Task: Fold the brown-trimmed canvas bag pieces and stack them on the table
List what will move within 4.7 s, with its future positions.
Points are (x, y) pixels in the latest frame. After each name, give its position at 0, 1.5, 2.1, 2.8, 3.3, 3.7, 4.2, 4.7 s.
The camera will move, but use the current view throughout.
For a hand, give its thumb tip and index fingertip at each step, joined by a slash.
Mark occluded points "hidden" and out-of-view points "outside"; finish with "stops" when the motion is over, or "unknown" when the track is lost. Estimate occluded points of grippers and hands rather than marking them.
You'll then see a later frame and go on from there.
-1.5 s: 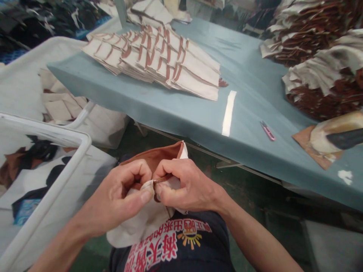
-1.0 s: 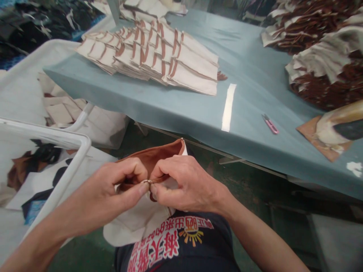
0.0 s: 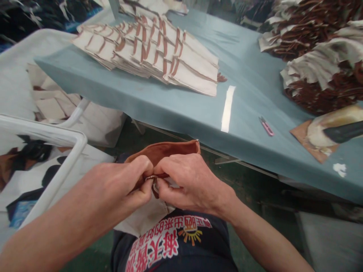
cream canvas bag piece with brown lining: (156, 193) (147, 197) (157, 186) (173, 191) (174, 197) (206, 193) (187, 196) (179, 201)
left hand: (141, 176)/(142, 186) (143, 191)/(142, 187) (153, 171)/(158, 180) (164, 183)/(132, 207) unknown
right hand: (158, 178)/(159, 183) (157, 198)/(159, 194) (163, 189)/(170, 187) (177, 196)/(188, 182) (195, 194)/(204, 195) (186, 179)/(194, 182) (170, 184)/(184, 175) (173, 180)/(182, 181)

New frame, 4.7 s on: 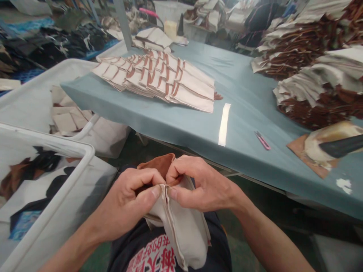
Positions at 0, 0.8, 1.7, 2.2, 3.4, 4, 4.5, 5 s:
cream canvas bag piece with brown lining: (175, 212) (173, 213) (172, 215) (172, 213) (170, 211) (165, 213) (162, 212) (161, 213)
left hand: (162, 186)/(155, 207) (163, 187)/(155, 203) (157, 189)/(156, 206) (164, 192)/(159, 207) (162, 193)/(153, 213) (159, 194)/(151, 208) (152, 191)/(148, 208) (151, 193)/(146, 210)
right hand: (171, 191)/(178, 193) (164, 192)/(174, 192) (168, 190)/(175, 194) (164, 189)/(173, 192) (172, 189)/(173, 196) (165, 189)/(169, 197) (164, 188)/(163, 199) (159, 189)/(162, 201)

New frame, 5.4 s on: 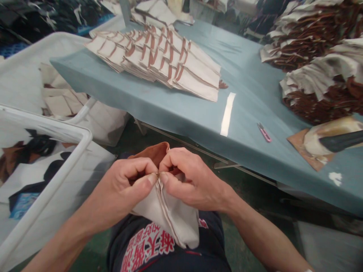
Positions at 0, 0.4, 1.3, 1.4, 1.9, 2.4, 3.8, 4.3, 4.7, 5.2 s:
cream canvas bag piece with brown lining: (164, 196) (166, 196) (162, 193) (162, 192) (163, 192) (161, 185) (163, 178) (169, 173) (173, 169) (169, 170)
pink thread snips: (264, 132) (264, 132) (264, 132) (264, 132) (264, 132) (264, 132) (264, 132) (264, 132) (273, 129) (198, 176)
left hand: (157, 175)/(147, 193) (157, 173)/(151, 189) (161, 183)/(149, 190) (162, 184)/(147, 189) (165, 184)/(152, 188) (165, 177)/(157, 190) (172, 172)/(165, 182) unknown
right hand: (164, 175)/(170, 181) (155, 179)/(168, 177) (160, 169)/(165, 175) (159, 168)/(164, 174) (160, 164)/(164, 169) (167, 171)/(168, 177) (174, 171)/(174, 176) (268, 128)/(273, 130) (269, 128)/(270, 137) (194, 179)/(193, 181)

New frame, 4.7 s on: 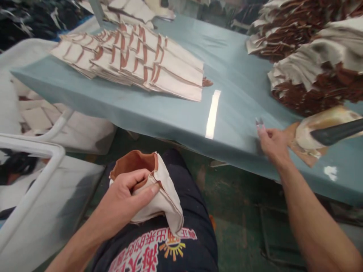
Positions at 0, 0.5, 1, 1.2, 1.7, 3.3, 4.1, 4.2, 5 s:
cream canvas bag piece with brown lining: (147, 189) (140, 192) (135, 193) (133, 192) (134, 190) (140, 186) (131, 202) (130, 204) (108, 205)
pink thread snips: (261, 128) (169, 201) (161, 197) (163, 195) (164, 194) (247, 128) (248, 133) stops
left hand: (162, 185)/(156, 195) (155, 193)/(149, 199) (149, 194)/(146, 201) (148, 190)/(148, 200) (152, 191)/(156, 198) (141, 185)/(144, 190) (136, 197)/(133, 213) (132, 199)/(130, 213) (114, 186)/(106, 212)
right hand: (257, 128)/(259, 137) (167, 202)/(165, 206) (164, 196)/(160, 199) (163, 191)/(160, 196) (160, 192)/(157, 195) (244, 123)/(245, 129) (113, 217)/(144, 192) (112, 215)/(141, 193) (111, 206)/(122, 198)

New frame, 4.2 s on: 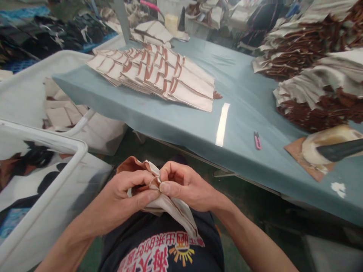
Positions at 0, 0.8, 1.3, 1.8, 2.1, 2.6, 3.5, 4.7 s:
cream canvas bag piece with brown lining: (156, 193) (136, 193) (131, 194) (134, 206) (150, 216) (140, 208) (167, 213) (158, 213)
left hand: (156, 190)/(154, 202) (143, 176)/(134, 198) (131, 182)/(137, 207) (132, 185)/(141, 200) (129, 185)/(130, 203) (119, 186)/(128, 196) (140, 181)/(149, 191) (141, 177)/(136, 201)
right hand: (150, 196)/(164, 185) (139, 193)/(147, 188) (137, 184)/(149, 193) (134, 189)/(138, 169) (125, 195)/(148, 189) (137, 187)/(152, 188) (153, 183)/(164, 187) (152, 189)/(162, 196)

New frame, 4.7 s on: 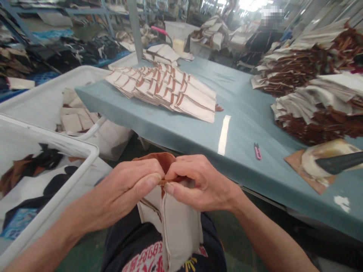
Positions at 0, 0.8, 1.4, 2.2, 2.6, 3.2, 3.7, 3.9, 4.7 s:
cream canvas bag piece with brown lining: (170, 208) (169, 212) (188, 211) (183, 208) (182, 209) (176, 217) stops
left hand: (157, 175)/(151, 197) (149, 188)/(124, 211) (161, 192)/(161, 193) (173, 192)/(170, 201) (173, 194)/(177, 206) (169, 198)/(168, 213) (162, 195)/(159, 214) (166, 189)/(155, 212) (167, 200)/(171, 203)
right hand: (165, 187)/(173, 194) (186, 178)/(190, 176) (178, 193)/(187, 196) (173, 191)/(181, 188) (180, 196)/(185, 192) (178, 200)/(181, 200) (175, 194)/(177, 198) (175, 193)/(178, 198) (174, 201)/(176, 204)

